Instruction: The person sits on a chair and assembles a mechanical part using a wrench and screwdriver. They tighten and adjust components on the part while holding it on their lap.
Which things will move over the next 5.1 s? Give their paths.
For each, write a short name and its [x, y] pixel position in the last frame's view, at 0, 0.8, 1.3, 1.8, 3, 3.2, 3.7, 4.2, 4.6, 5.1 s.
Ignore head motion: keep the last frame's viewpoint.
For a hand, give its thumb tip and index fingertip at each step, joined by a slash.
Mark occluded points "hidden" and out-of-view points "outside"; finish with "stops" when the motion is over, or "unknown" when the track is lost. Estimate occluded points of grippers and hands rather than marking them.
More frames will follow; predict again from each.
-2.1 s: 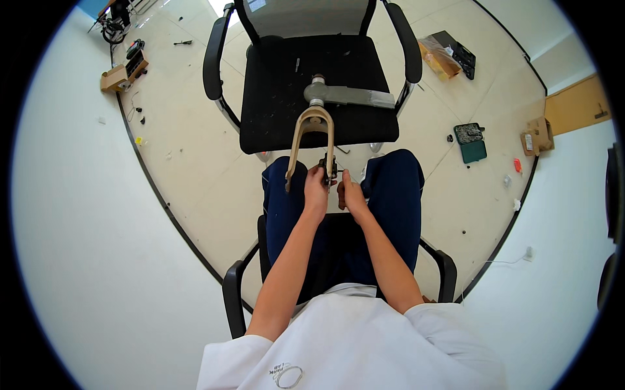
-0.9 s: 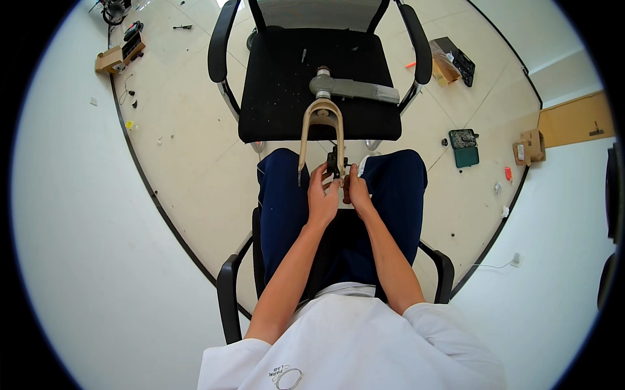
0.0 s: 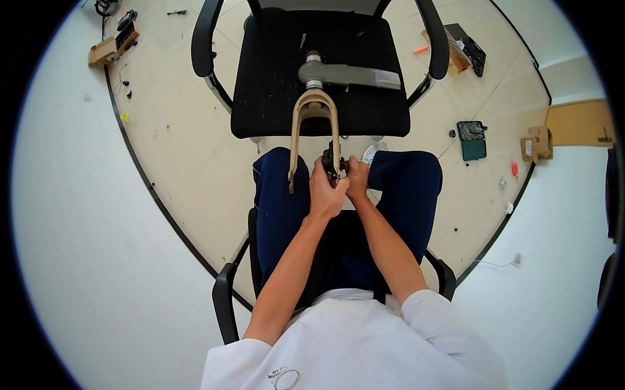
gold bicycle fork with grey frame piece and brake caliper: [314, 97] [284, 103] [279, 109] [280, 109] [282, 110] [283, 111] [290, 116] [324, 105] stops
black L-shaped hex key: hidden [334, 158] [327, 163] [320, 163] [323, 160] [325, 156] [328, 148] [363, 173] [348, 183] [344, 186]
left hand: [344, 179]/[334, 163] [335, 178]/[318, 159] [313, 147]/[317, 157] [310, 138]/[316, 151] [312, 142]/[317, 155] [323, 156]/[319, 158] [339, 177]/[320, 168] [342, 173]/[338, 159] [334, 172]/[333, 159] [331, 172]/[330, 161]
right hand: [350, 157]/[350, 174] [336, 151]/[340, 165] [332, 155]/[331, 171] [326, 156]/[323, 171] [326, 155]/[327, 153] [329, 151]/[323, 156] [332, 154]/[325, 147] [361, 178]/[361, 171] [349, 191]/[338, 193] [342, 193]/[337, 196]

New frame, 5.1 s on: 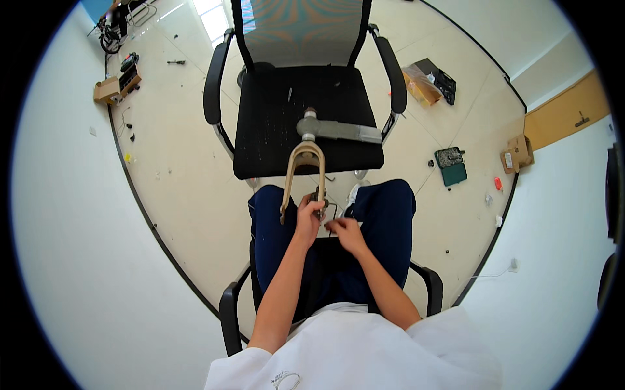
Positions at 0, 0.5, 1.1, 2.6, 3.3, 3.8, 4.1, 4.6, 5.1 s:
gold bicycle fork with grey frame piece and brake caliper: [308, 148] [306, 147] [306, 148] [302, 155] stops
black L-shaped hex key: [333, 216] [324, 217] [334, 217] [336, 203] [332, 196] [322, 215] [326, 182] [335, 214] [337, 216]
left hand: [319, 202]/[319, 194] [313, 201]/[316, 195] [309, 199]/[316, 194] [292, 193]/[314, 198] [285, 187]/[307, 191] [292, 189]/[313, 195] [298, 194]/[315, 201] [294, 192]/[311, 201] [301, 197]/[316, 206]
right hand: [331, 222]/[327, 226] [326, 228]/[322, 226] [336, 234]/[334, 231] [345, 207]/[339, 203] [341, 194]/[336, 196] [317, 237]/[318, 230] [314, 158]/[320, 164] [335, 230]/[340, 237] [343, 211]/[341, 220]

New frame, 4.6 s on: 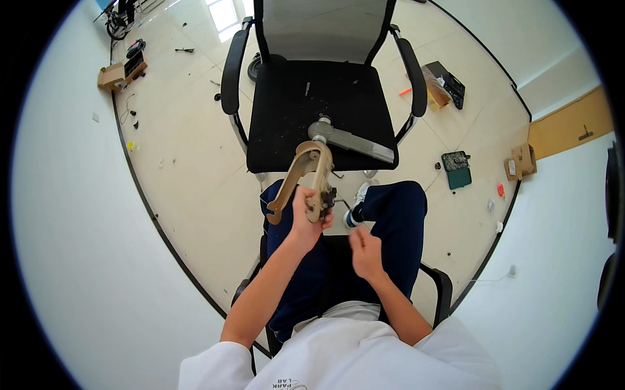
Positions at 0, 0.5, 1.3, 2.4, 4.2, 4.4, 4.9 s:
gold bicycle fork with grey frame piece and brake caliper: [315, 149] [319, 151] [316, 153] [318, 153] [283, 153] [290, 151] [290, 151]
black L-shaped hex key: [351, 214] [351, 215] [346, 197] [351, 212] [330, 190] [330, 187] [334, 197]
left hand: [313, 189]/[329, 199] [319, 195]/[333, 204] [324, 194]/[334, 205] [334, 200]/[331, 205] [312, 179]/[320, 193] stops
right hand: [351, 229]/[354, 236] [356, 210]/[354, 219] [338, 152]/[342, 160] [353, 219]/[353, 232] [330, 172]/[338, 177] [310, 154]/[314, 157] [306, 181]/[312, 191]

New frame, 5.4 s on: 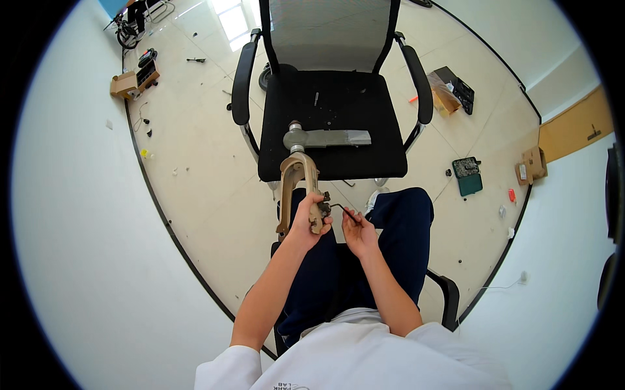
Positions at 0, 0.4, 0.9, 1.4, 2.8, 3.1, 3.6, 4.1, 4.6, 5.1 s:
black L-shaped hex key: [349, 214] [346, 219] [340, 194] hidden [356, 211] [341, 231] [342, 253] [346, 231] [330, 202] [333, 202]
left hand: [321, 197]/[323, 202] [320, 196]/[321, 202] [322, 194]/[329, 203] [316, 194]/[326, 202] [301, 196]/[317, 203] [303, 195]/[323, 203] stops
right hand: [359, 211]/[357, 217] [357, 218]/[353, 222] [338, 162]/[340, 168] [316, 159]/[320, 169] [310, 216]/[320, 204] [330, 221]/[335, 227] [346, 241]/[344, 243] [347, 237]/[339, 230] [345, 207]/[342, 204] [346, 204]/[346, 201]

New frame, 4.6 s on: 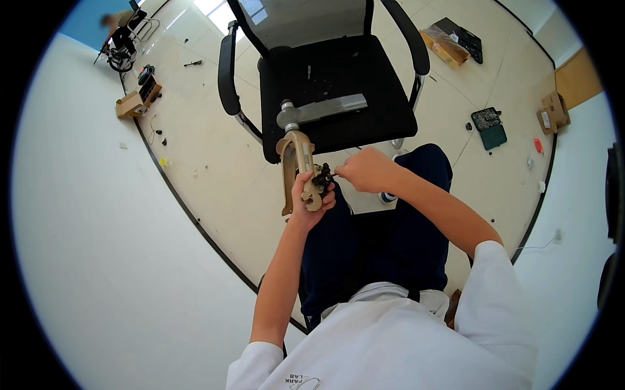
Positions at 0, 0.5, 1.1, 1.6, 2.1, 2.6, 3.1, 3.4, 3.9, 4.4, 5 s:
black L-shaped hex key: [335, 175] [338, 174] [330, 172] [337, 174] [339, 174] [329, 160] [319, 175] [322, 174] [325, 176] [346, 177] [345, 183]
right hand: [351, 177]/[348, 174] [351, 174]/[351, 171] [346, 173]/[345, 170] [345, 175]/[345, 173] [339, 173]/[344, 173] [325, 178]/[327, 167] [321, 191]/[321, 180] [320, 184]/[323, 176] [322, 187]/[323, 179] [337, 183]/[340, 182] [340, 189]/[339, 185]

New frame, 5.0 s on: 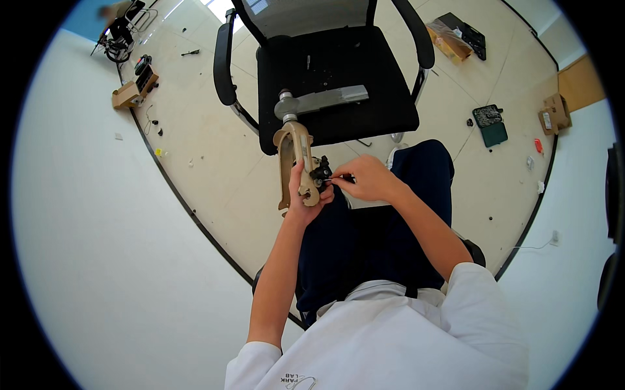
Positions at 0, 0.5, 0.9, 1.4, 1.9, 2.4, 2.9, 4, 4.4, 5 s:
black L-shaped hex key: [344, 177] [347, 174] [346, 180] [350, 170] [348, 171] [339, 173] [339, 175] [340, 177] [338, 168] [361, 166]
left hand: [300, 159]/[325, 174] [310, 159]/[331, 175] [323, 156]/[334, 171] [323, 158]/[335, 172] [328, 157]/[336, 172] [317, 159]/[332, 175] [316, 161]/[327, 175] [313, 166]/[332, 179] [310, 159]/[329, 170] [306, 160]/[327, 173]
right hand: [339, 184]/[337, 179] [342, 180]/[341, 179] [348, 180]/[349, 187] [350, 173]/[352, 169] [352, 172]/[355, 174] [355, 173]/[356, 169] [343, 176]/[349, 178] [358, 171]/[350, 169] [348, 172]/[346, 165] [351, 154]/[354, 161]

